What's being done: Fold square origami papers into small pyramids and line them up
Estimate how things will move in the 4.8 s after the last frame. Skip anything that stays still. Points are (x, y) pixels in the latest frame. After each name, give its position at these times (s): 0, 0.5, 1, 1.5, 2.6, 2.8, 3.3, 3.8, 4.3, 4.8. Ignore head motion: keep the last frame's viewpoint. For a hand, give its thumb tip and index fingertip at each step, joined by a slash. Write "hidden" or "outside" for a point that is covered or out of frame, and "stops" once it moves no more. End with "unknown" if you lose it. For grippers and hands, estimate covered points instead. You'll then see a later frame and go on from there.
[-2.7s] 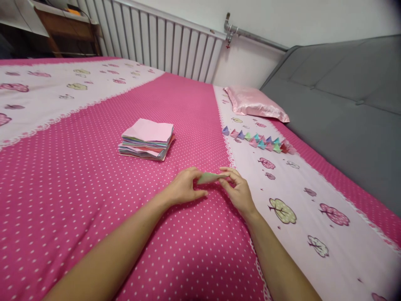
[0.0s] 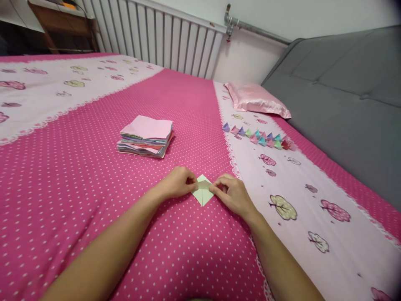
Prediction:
light green origami paper: (203, 191) (202, 191) (202, 192) (202, 191) (201, 192) (202, 189) (204, 174) (203, 175) (201, 173) (200, 173)
left hand: (197, 186)/(194, 191) (190, 185)/(191, 185) (197, 188)/(195, 186) (194, 189)/(195, 187) (182, 191)/(200, 187) (183, 192)/(200, 186) (209, 184)/(205, 184) (207, 184)/(200, 188) (208, 181)/(204, 182) (210, 182)/(204, 184)
right hand: (212, 186)/(213, 191) (210, 187)/(214, 189) (206, 189)/(206, 187) (209, 191)/(206, 187) (214, 191)/(206, 182) (212, 186)/(207, 180) (214, 180)/(213, 179) (211, 182)/(209, 175) (211, 182)/(208, 175) (211, 181)/(207, 185)

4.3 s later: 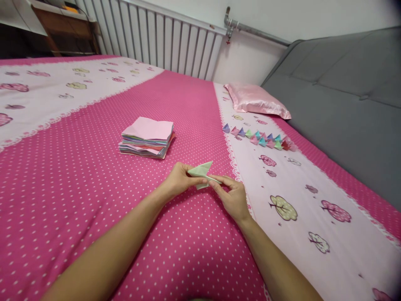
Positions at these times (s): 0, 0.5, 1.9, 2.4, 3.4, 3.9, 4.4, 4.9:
light green origami paper: (202, 174) (201, 174) (203, 174) (205, 178) (208, 175) (213, 179) (214, 186) (213, 190)
left hand: (208, 182)/(205, 182) (210, 183)/(204, 185) (212, 183)/(209, 183) (214, 187)/(213, 184) (213, 180)/(211, 181) (211, 178)/(210, 181) (210, 179)/(215, 178) (211, 176)/(213, 186)
right hand: (212, 182)/(208, 176) (212, 182)/(207, 186) (214, 183)/(213, 182) (216, 188)/(217, 189) (216, 180)/(218, 171) (217, 180)/(215, 173) (220, 182)/(214, 182) (221, 188)/(214, 188)

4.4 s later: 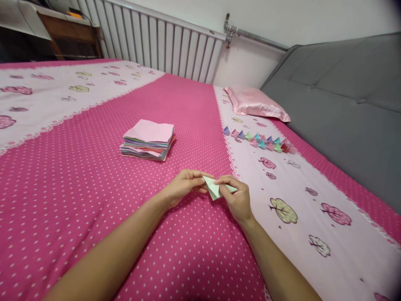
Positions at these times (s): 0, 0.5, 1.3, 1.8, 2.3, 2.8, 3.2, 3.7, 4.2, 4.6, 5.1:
light green origami paper: (214, 188) (213, 192) (215, 188) (213, 186) (212, 189) (213, 182) (209, 177) (208, 180) (208, 180) (212, 182) (218, 190)
left hand: (210, 181)/(216, 180) (211, 179)/(213, 188) (211, 186)/(213, 184) (208, 180)/(211, 180) (210, 184)/(211, 186) (214, 186)/(211, 187) (208, 175)/(207, 176) (207, 174)/(206, 175) (207, 173)/(206, 174) (209, 177)/(208, 179) (215, 184)/(214, 186)
right hand: (221, 184)/(215, 184) (221, 190)/(214, 190) (216, 187)/(214, 186) (219, 185)/(216, 184) (215, 186)/(211, 185) (218, 181)/(218, 180) (214, 189)/(212, 176) (214, 188)/(209, 177) (214, 189)/(209, 177) (216, 186)/(214, 173) (213, 187)/(212, 181)

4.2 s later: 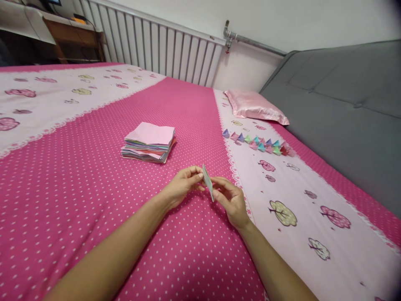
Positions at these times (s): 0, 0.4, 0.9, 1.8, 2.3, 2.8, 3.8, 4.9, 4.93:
light green origami paper: (208, 182) (213, 184) (218, 192) (209, 182) (211, 187) (214, 191) (211, 198) stops
left hand: (208, 175)/(206, 176) (209, 179)/(209, 181) (216, 186)/(214, 188) (208, 186)/(217, 174) (216, 185)/(219, 184) (221, 200)/(220, 207) (206, 197)/(209, 199) (206, 202)/(208, 197) (205, 201)/(208, 197)
right hand: (214, 191)/(210, 179) (217, 188)/(215, 176) (213, 189)/(212, 183) (219, 189)/(210, 175) (213, 186)/(217, 173) (220, 182)/(217, 185) (213, 191)/(212, 188) (216, 200)/(212, 194) (214, 200)/(211, 193)

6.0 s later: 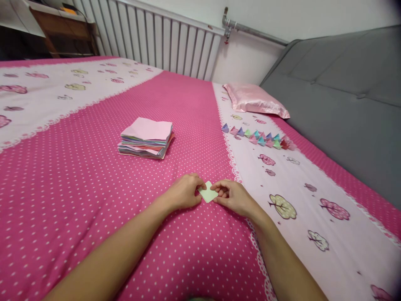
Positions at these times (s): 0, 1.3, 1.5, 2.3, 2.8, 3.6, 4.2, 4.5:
light green origami paper: (209, 193) (209, 192) (208, 193) (207, 192) (210, 191) (209, 183) stops
left hand: (199, 195)/(206, 191) (203, 187)/(206, 188) (205, 186)/(204, 190) (204, 188)/(204, 187) (212, 190)/(207, 193) (213, 183)/(207, 192) stops
right hand: (214, 200)/(210, 190) (213, 187)/(209, 186) (211, 186)/(210, 185) (209, 186)/(209, 184) (211, 182)/(213, 181) (213, 184)/(212, 184) (220, 182)/(213, 180) (216, 181)/(212, 179)

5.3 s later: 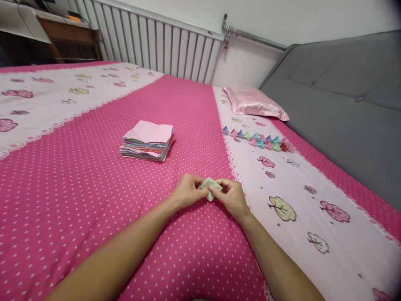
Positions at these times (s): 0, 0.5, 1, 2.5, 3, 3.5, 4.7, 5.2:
light green origami paper: (211, 187) (215, 185) (210, 183) (209, 181) (208, 178) (208, 179) (213, 178) (214, 179)
left hand: (207, 190)/(203, 195) (207, 190)/(211, 189) (207, 183)/(206, 186) (211, 185)/(209, 187) (213, 185)/(211, 183) (212, 184)/(204, 178) (207, 175)/(210, 180) (208, 176)/(210, 181)
right hand: (211, 187)/(209, 188) (215, 182)/(214, 182) (213, 183)/(212, 181) (214, 185)/(210, 176) (212, 184)/(209, 171) (214, 183)/(207, 175) (223, 177)/(218, 174) (223, 178)/(219, 174)

